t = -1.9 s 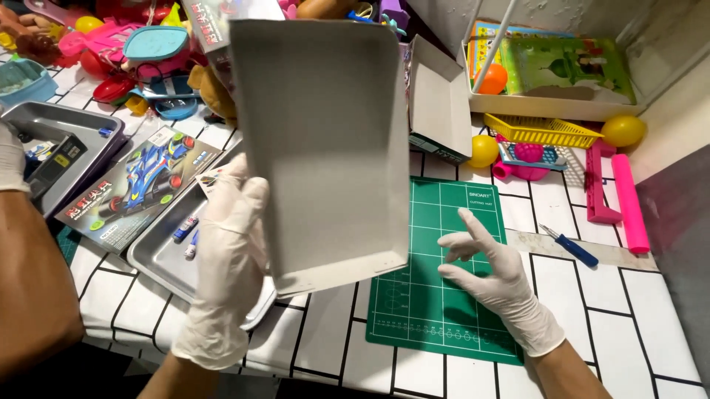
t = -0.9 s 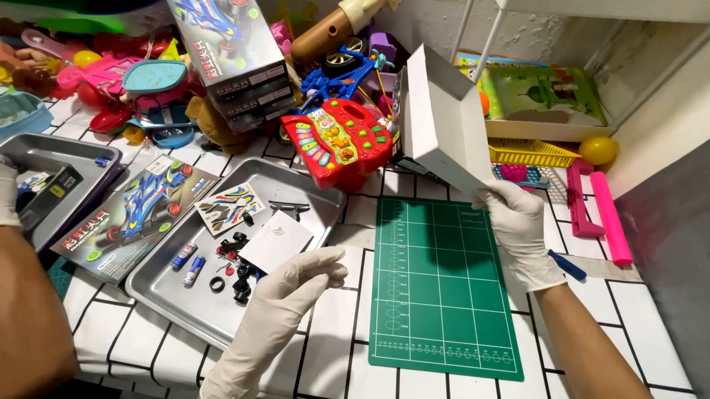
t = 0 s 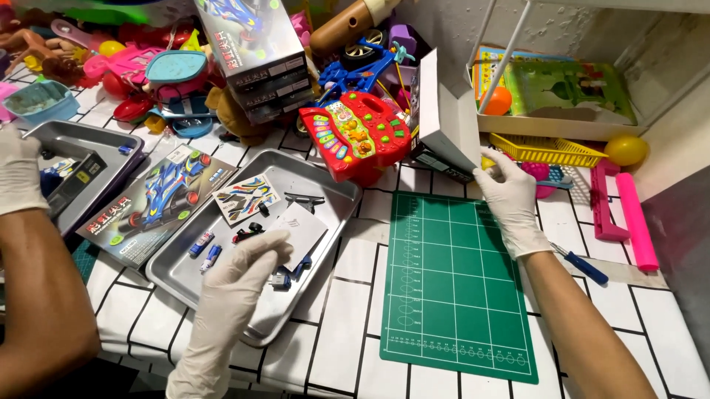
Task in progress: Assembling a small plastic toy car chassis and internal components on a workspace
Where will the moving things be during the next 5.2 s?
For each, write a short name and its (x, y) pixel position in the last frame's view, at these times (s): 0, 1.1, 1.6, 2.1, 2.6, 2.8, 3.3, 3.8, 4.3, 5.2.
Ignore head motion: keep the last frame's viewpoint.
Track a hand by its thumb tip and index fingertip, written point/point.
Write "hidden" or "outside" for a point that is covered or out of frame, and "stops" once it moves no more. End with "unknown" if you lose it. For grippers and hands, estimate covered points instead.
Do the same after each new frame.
colorful sticker sheet: (297, 234) (250, 206) (248, 223) (245, 238) stops
black toy car chassis: (303, 202) (303, 202) (303, 202) (312, 211) (289, 190) (283, 187) (368, 242) (442, 263) (448, 274) (453, 263)
left hand: (274, 256)/(281, 237) (241, 220)/(240, 196) (289, 236)/(286, 214) (316, 219)/(295, 200) (295, 193)/(271, 146) (276, 185)/(244, 138) (357, 273)/(315, 224) (421, 302)/(413, 261) (416, 322)/(428, 283) (428, 319)/(448, 279)
right hand: (478, 171)/(481, 150) (475, 249)/(462, 236) (473, 250)/(461, 237) (478, 249)/(464, 237) (478, 248)/(463, 237) (476, 249)/(462, 238) (464, 265)/(455, 241) (472, 250)/(466, 235) (471, 250)/(464, 233) (460, 294)/(454, 265)

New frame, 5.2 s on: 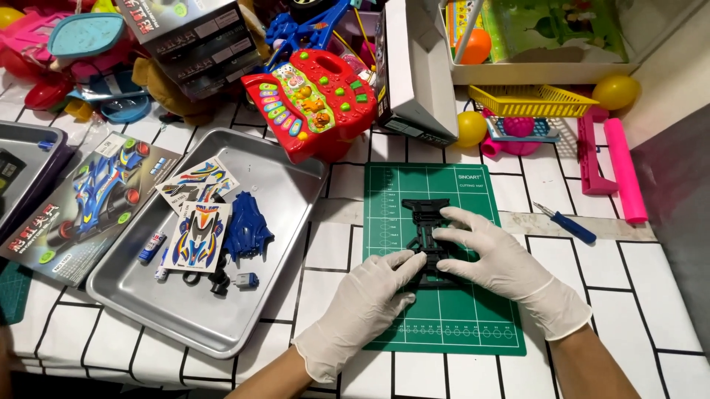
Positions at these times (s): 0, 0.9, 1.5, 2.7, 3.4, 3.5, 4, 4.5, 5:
colorful sticker sheet: (197, 236) (197, 236) (197, 236) (197, 236) (219, 228) (219, 224) (202, 191) (275, 202) (274, 200)
black toy car chassis: (429, 242) (433, 244) (444, 254) (450, 256) stops
green cutting mat: (438, 253) (438, 253) (442, 263) (450, 267) stops
left hand: (408, 299)/(426, 256) (403, 303)/(388, 239) (408, 310)/(394, 226) (357, 265)/(346, 222) (213, 251)/(219, 218) (220, 251)/(220, 213) (194, 202)/(193, 188) (264, 223)/(269, 209) (192, 239)/(226, 207)
right hand: (441, 268)/(433, 238) (442, 282)/(436, 241) (449, 299)/(446, 252) (466, 290)/(457, 246) (477, 235)/(472, 209) stops

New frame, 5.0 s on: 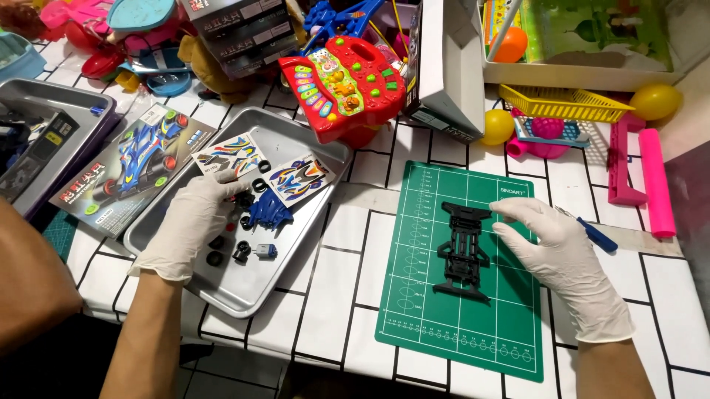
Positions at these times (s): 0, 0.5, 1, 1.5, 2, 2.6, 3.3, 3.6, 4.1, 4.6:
small metal contact piece: hidden hidden hidden hidden (456, 245) (472, 247) hidden hidden hidden hidden
left hand: (221, 209)/(254, 182) (215, 205)/(227, 197) (240, 200)/(243, 202) (300, 223)/(307, 220) (445, 250)/(449, 244) (456, 286)/(462, 216) (448, 295)/(461, 216) (447, 293)/(459, 215) stops
right hand: (497, 228)/(493, 208) (495, 230)/(491, 210) (497, 229)/(492, 210) (490, 236)/(486, 214) (451, 253)/(452, 231) (483, 258)/(468, 241) (474, 258)/(460, 235) (473, 256)/(460, 237) stops

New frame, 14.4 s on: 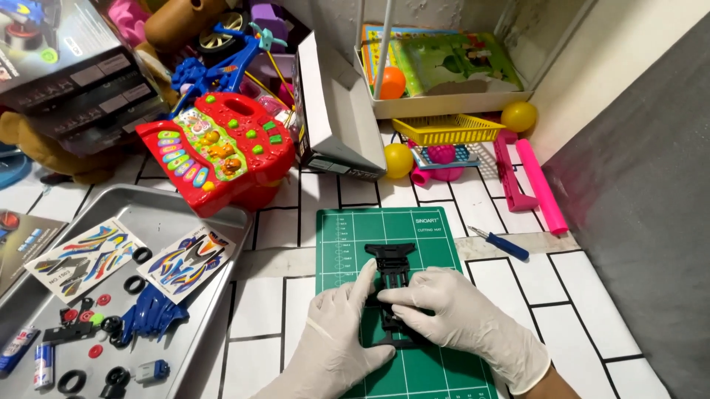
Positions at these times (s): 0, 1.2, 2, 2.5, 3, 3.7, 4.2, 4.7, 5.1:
blue toy car body shell: (153, 314) (153, 314) (153, 314) (153, 314) (153, 314) (178, 302) (187, 291) stops
left hand: (393, 348)/(372, 261) (361, 296)/(367, 264) (394, 350)/(371, 260) (396, 351)/(373, 260) (335, 333)/(323, 262) (151, 329)/(158, 284) (93, 313)/(112, 292) (79, 332)/(85, 319) (90, 326)/(98, 322)
right hand: (394, 308)/(380, 300) (392, 308)/(382, 300) (400, 312)/(376, 295) (404, 315)/(382, 298) (416, 281)/(402, 254) (414, 284)/(399, 259) (412, 287)/(395, 264) stops

